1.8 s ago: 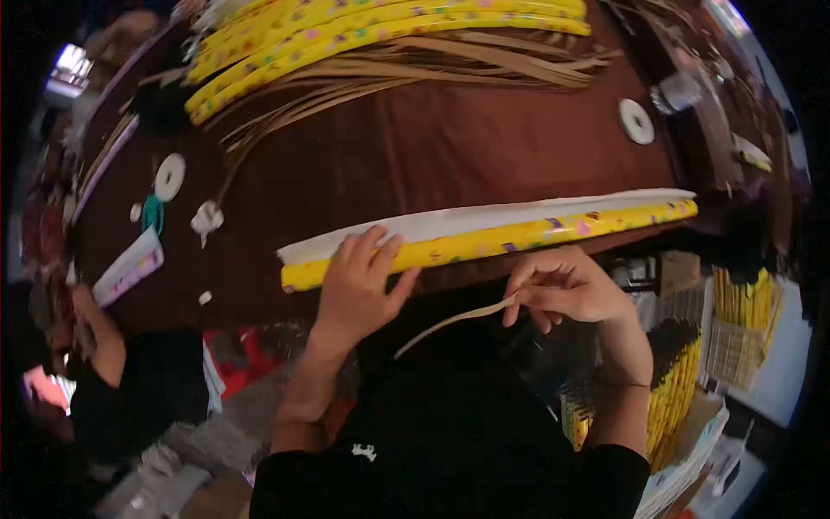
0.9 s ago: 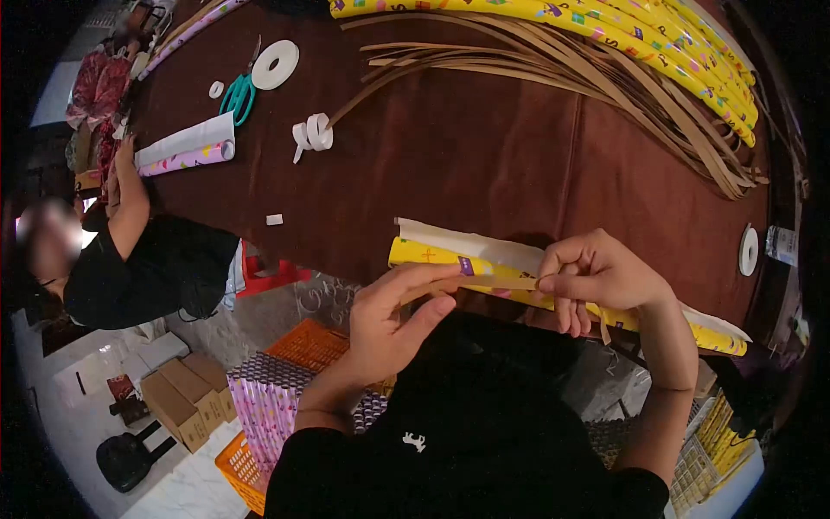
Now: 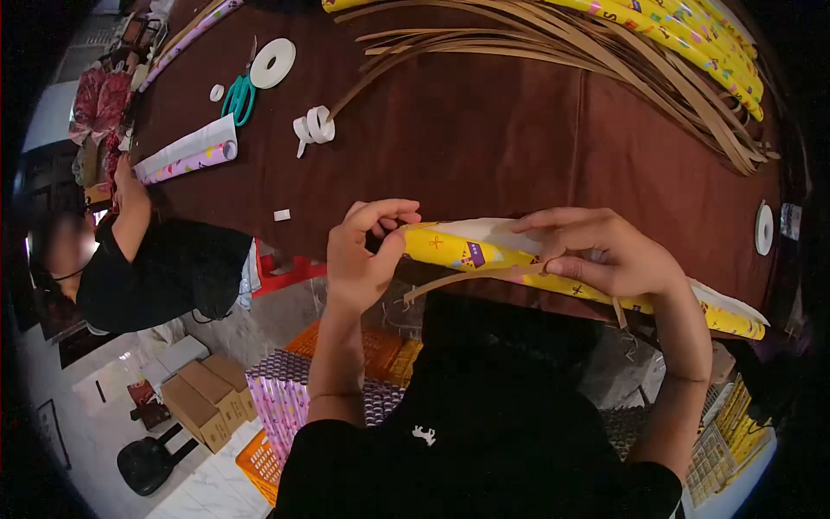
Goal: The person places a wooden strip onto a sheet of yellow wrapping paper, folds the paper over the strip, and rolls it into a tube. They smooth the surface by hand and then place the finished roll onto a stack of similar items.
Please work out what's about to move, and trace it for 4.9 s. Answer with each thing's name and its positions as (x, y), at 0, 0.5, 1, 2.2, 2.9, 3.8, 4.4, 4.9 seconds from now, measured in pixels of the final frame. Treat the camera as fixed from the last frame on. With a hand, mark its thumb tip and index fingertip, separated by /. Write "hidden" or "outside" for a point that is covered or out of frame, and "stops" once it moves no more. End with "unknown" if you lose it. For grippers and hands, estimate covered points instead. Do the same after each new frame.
thin brown wooden strip: (555, 269) (589, 202) (545, 275) (537, 258) (539, 257) stops
left hand: (399, 232)/(410, 204) (412, 215)/(411, 188) (416, 191)/(412, 180) (395, 196)/(395, 171) (402, 201)/(400, 175) (410, 207)/(401, 189) (410, 205)/(403, 190) (388, 199)/(404, 177)
right hand: (551, 273)/(551, 270) (581, 201)/(573, 219) (543, 278)/(529, 261) (542, 266)/(546, 253) (547, 264)/(544, 250) (547, 260)/(547, 249) (549, 260)/(546, 248) (551, 253)/(555, 251)

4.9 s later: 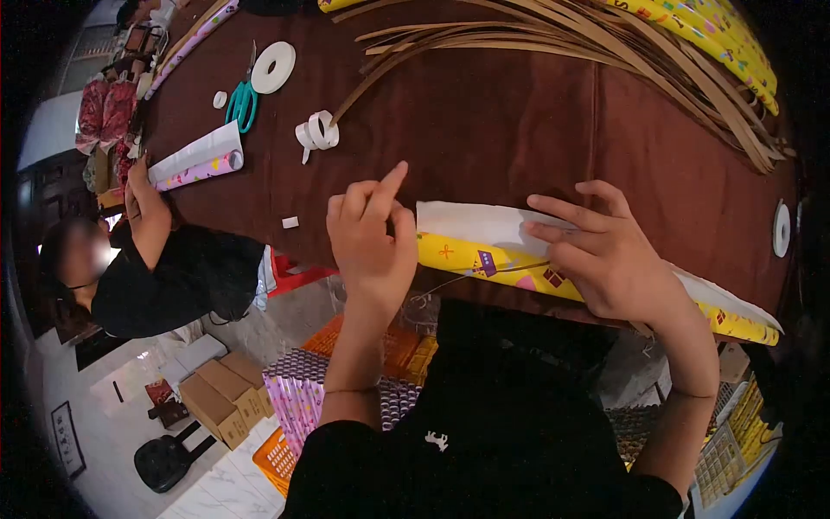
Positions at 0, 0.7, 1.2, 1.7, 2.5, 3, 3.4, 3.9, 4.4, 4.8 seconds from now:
thin brown wooden strip: (555, 262) (553, 254) (550, 242) (551, 241) (543, 235) (539, 233) (538, 231) (537, 232) (538, 230) (544, 235)
left hand: (395, 207)/(411, 184) (432, 254)/(435, 239) (414, 217)/(415, 210) (397, 237)/(405, 226) (411, 221)/(412, 211) (414, 209)/(418, 200) (419, 205)/(419, 197) (421, 206)/(417, 192) (408, 216)/(425, 207) (459, 263)/(463, 223)
right hand: (565, 263)/(570, 262) (565, 260)/(550, 241) (557, 242)/(542, 231) (564, 241)/(552, 237) (561, 234)/(548, 233) (559, 246)/(536, 237) (569, 238)/(538, 234) stops

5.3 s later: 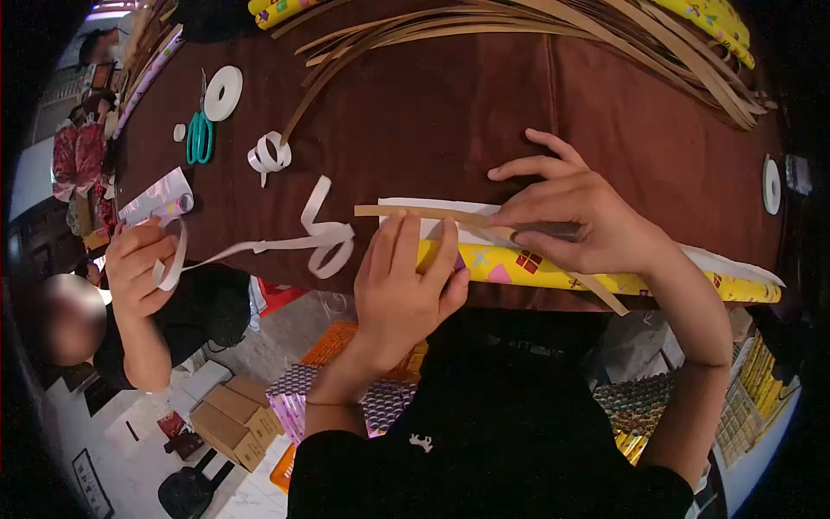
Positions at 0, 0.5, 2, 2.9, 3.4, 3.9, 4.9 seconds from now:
yellow patterned wrapping paper: (564, 265) (564, 265) (564, 265) (564, 265) (564, 265) (564, 265) (592, 223)
thin brown wooden strip: (519, 243) (561, 259) (630, 239) (610, 234) (665, 246) (674, 247) (717, 265)
left hand: (451, 268)/(448, 224) (457, 265)/(447, 226) (457, 268)/(447, 225) (456, 270)/(449, 223) (617, 295)/(626, 255) (634, 281)/(652, 245) (605, 280)/(607, 235)
right hand: (526, 243)/(504, 226) (581, 298)/(582, 245) (690, 250)/(695, 249) (685, 245)/(696, 248) (687, 249)/(696, 254) (690, 249)/(705, 255) (774, 284)/(773, 280)

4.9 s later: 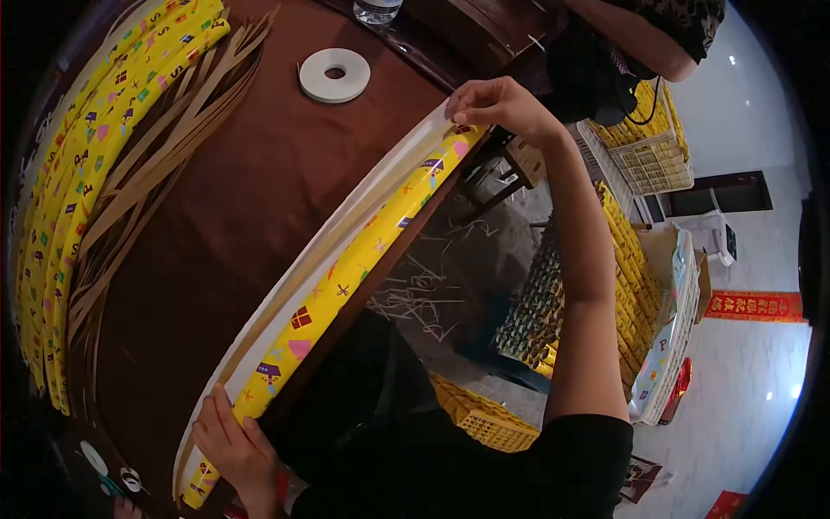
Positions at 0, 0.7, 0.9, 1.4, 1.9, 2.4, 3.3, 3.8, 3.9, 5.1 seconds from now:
yellow patterned wrapping paper: (318, 283) (319, 282) (319, 281) (321, 280) (324, 279) (319, 288) (286, 325) (307, 295) (302, 296) (281, 324)
thin brown wooden strip: (302, 272) (303, 267) (303, 268) (304, 267) (303, 268) (275, 302) (225, 376) (261, 322) (264, 317) (237, 363)
left hand: (240, 416)/(214, 389) (242, 415)/(213, 389) (243, 416)/(212, 389) (242, 416)/(213, 389) (243, 415)/(214, 388) (248, 412)/(212, 389) (264, 420)/(219, 410) (255, 417)/(218, 402) (257, 417)/(217, 402) (239, 459)/(209, 452)
right hand: (454, 117)/(453, 115) (442, 121)/(448, 112) (441, 121)/(447, 111) (447, 120)/(451, 111) (444, 112)/(446, 87) (439, 124)/(433, 112) (294, 357)/(279, 313) (285, 368)/(275, 319) (283, 363)/(274, 317) (279, 293)/(267, 277)

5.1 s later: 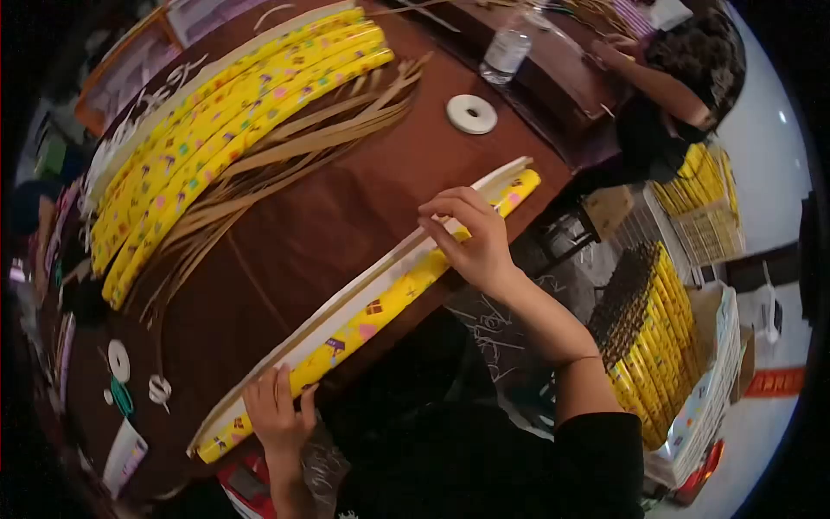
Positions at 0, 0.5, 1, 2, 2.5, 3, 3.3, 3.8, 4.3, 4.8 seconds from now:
yellow patterned wrapping paper: (381, 292) (390, 277) (388, 276) (383, 278) (372, 290) (326, 337) (305, 362) (331, 335) (339, 333) (358, 321)
thin brown wooden strip: (368, 276) (376, 264) (378, 264) (372, 267) (361, 278) (306, 323) (289, 350) (322, 325) hidden hidden
left hand: (307, 384)/(284, 366) (296, 384)/(276, 366) (293, 384)/(274, 366) (298, 384)/(274, 367) (298, 385)/(276, 367) (304, 391)/(276, 376) (305, 390)/(273, 372) (298, 383)/(274, 370) (301, 386)/(285, 378) (348, 350)/(327, 309)
right hand: (427, 226)/(427, 210) (517, 164)/(522, 151) (511, 163)/(511, 158) (511, 167)/(508, 164) (528, 158)/(509, 145) (503, 179)/(493, 166) (416, 248)/(411, 232) (415, 252)/(403, 248) (426, 275)/(399, 265) (436, 279)/(406, 269)

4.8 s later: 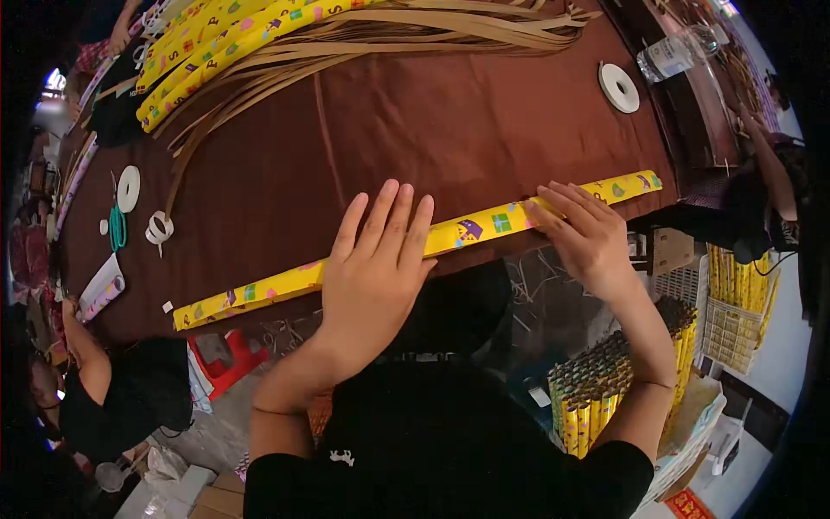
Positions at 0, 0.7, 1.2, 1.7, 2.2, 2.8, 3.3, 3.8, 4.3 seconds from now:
yellow patterned wrapping paper: (454, 234) (406, 250) (465, 229) (468, 231) (466, 231) (459, 233) (459, 236) (484, 228) (502, 223)
left hand: (424, 262)/(429, 203) (410, 257)/(418, 209) (414, 253)/(432, 212) (408, 253)/(429, 210) (414, 252)/(419, 202) (415, 258)/(419, 205) (410, 257)/(416, 201) (408, 258)/(423, 214) unknown
right hand: (555, 229)/(533, 202) (524, 268)/(526, 245) (460, 242)/(446, 256) (459, 249)/(443, 257) (450, 247)/(444, 242) (428, 260)/(417, 259) (429, 261)/(421, 265) (515, 265)/(509, 243) (572, 213)/(557, 224)

